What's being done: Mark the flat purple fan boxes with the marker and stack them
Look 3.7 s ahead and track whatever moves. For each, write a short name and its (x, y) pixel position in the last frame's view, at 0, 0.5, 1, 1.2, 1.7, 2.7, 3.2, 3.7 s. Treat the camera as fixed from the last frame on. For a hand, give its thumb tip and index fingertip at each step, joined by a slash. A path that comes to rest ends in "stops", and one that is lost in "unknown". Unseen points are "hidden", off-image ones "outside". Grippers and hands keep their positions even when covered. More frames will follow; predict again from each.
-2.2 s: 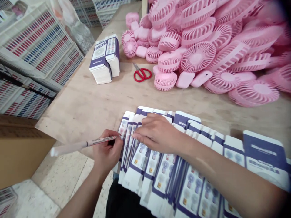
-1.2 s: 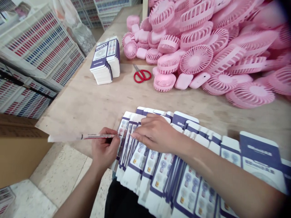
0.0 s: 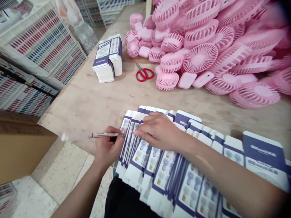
white marker pen: (92, 136) (105, 130) (87, 131) (94, 134) (110, 130) (105, 126) (143, 92) (153, 88)
batch of flat purple fan boxes: (186, 170) (187, 170) (191, 168) (192, 168) (193, 170) (193, 171) (196, 164) (206, 160)
left hand: (121, 136)/(121, 137) (118, 151)/(125, 131) (119, 135)/(118, 135) (121, 136)/(121, 136) (123, 149)/(128, 134) (123, 146)/(126, 135) (127, 109)/(126, 108) (152, 129)/(149, 126)
right hand: (134, 133)/(141, 138) (133, 133)/(142, 138) (141, 131)/(155, 140) (141, 131)/(155, 139) (141, 131)/(154, 139) (141, 131)/(154, 139) (137, 139)/(147, 140) outside

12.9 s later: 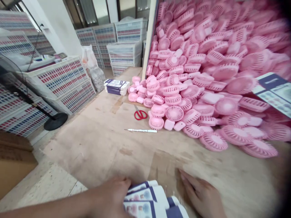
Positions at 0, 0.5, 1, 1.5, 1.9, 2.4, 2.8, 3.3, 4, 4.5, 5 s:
white marker pen: (141, 130) (141, 130) (141, 130) (138, 125) (81, 135) (97, 144) (96, 146) (105, 147) (93, 145) (101, 148) (82, 146)
stack of flat purple fan boxes: (148, 206) (119, 177) (113, 166) (113, 166) (113, 166) (112, 168) (110, 169) (113, 165) (113, 171) (121, 172) (122, 175)
left hand: outside/(136, 197) (117, 163)/(120, 160) (115, 131)/(112, 133) (125, 120)/(126, 120) (99, 124)/(101, 125) (114, 139)/(114, 129) (114, 138)/(115, 129) (119, 140)/(119, 131) (109, 138)/(109, 132) (121, 141)/(122, 133) (110, 140)/(115, 145)
right hand: (185, 178)/(179, 171) (186, 181)/(179, 173) (187, 181)/(177, 173) (188, 180)/(178, 171) (166, 185)/(156, 176) (127, 153)/(123, 147) (123, 153)/(117, 147) (130, 145)/(125, 142) (125, 160)/(119, 153) (136, 171)/(129, 160) (135, 172)/(128, 164)

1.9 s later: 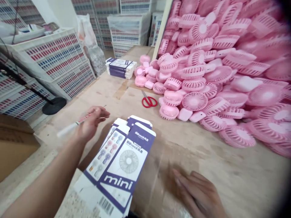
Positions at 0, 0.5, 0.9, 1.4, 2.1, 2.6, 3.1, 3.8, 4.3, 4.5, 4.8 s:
white marker pen: (78, 124) (98, 134) (98, 137) (108, 138) (94, 136) (104, 139) (79, 137) (66, 152) (68, 173) (63, 141) (93, 155)
stack of flat purple fan boxes: (119, 165) (119, 164) (116, 164) (119, 159) (118, 166) (129, 168) (129, 170) (131, 170) stops
left hand: (100, 111)/(103, 111) (119, 129)/(120, 118) (120, 128)/(121, 117) (126, 131)/(126, 120) (113, 128)/(112, 120) (129, 132)/(130, 122) (117, 132)/(123, 138) (119, 151)/(116, 153) (120, 158)/(121, 159) (111, 156)/(112, 150) (113, 184)/(117, 150)
right hand: (184, 184)/(172, 174) (138, 148)/(133, 141) (132, 146)/(124, 139) (140, 137)/(133, 133) (134, 155)/(126, 146) (147, 167)/(139, 155) (146, 169)/(137, 159) (147, 169)/(138, 160) (148, 168)/(138, 160) (149, 168)/(140, 160) (151, 170)/(143, 166)

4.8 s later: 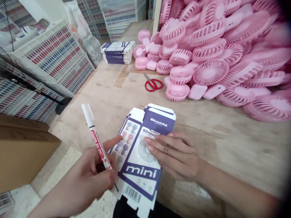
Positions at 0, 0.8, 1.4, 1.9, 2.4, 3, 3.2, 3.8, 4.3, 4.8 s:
white marker pen: (98, 144) (61, 134) (76, 144) (105, 131) (69, 134) (102, 116) (101, 126) (70, 131) (101, 118) (108, 134)
stack of flat purple fan boxes: (139, 154) (149, 159) (149, 156) (152, 159) (152, 161) (152, 161) (155, 163) (156, 165) (155, 166) (157, 169)
left hand: (118, 169)/(121, 137) (122, 145)/(122, 143) (123, 136)/(119, 137) (125, 160)/(131, 128) (121, 134)/(118, 135) (124, 139)/(126, 124) (126, 151)/(127, 125) (118, 134)/(117, 135) (121, 138)/(123, 124) (135, 158)/(138, 142)
right hand: (158, 153)/(149, 150) (143, 153)/(136, 141) (146, 145)/(139, 142) (161, 158)/(150, 149) (158, 158)/(151, 147) (164, 157)/(154, 151) (166, 159)/(156, 153) (165, 161)/(156, 156) (165, 160)/(156, 156) (167, 162)/(158, 155)

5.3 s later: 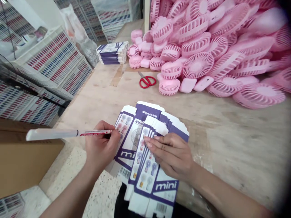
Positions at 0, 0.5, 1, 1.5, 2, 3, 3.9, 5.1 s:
white marker pen: (76, 133) (96, 117) (97, 122) (67, 127) (70, 120) (77, 129) (106, 123) (87, 127)
left hand: (116, 132)/(114, 133) (117, 134)/(119, 119) (115, 142)/(119, 123) (110, 129)/(108, 131) (113, 131)/(112, 126) (115, 131)/(113, 132) (122, 143)/(124, 123) (117, 131)/(115, 135)
right hand: (156, 150)/(146, 145) (158, 152)/(149, 147) (159, 150)/(152, 145) (156, 150)/(148, 140) (158, 149)/(149, 143) (159, 150)/(148, 144) (162, 153)/(153, 146) (159, 154)/(149, 149)

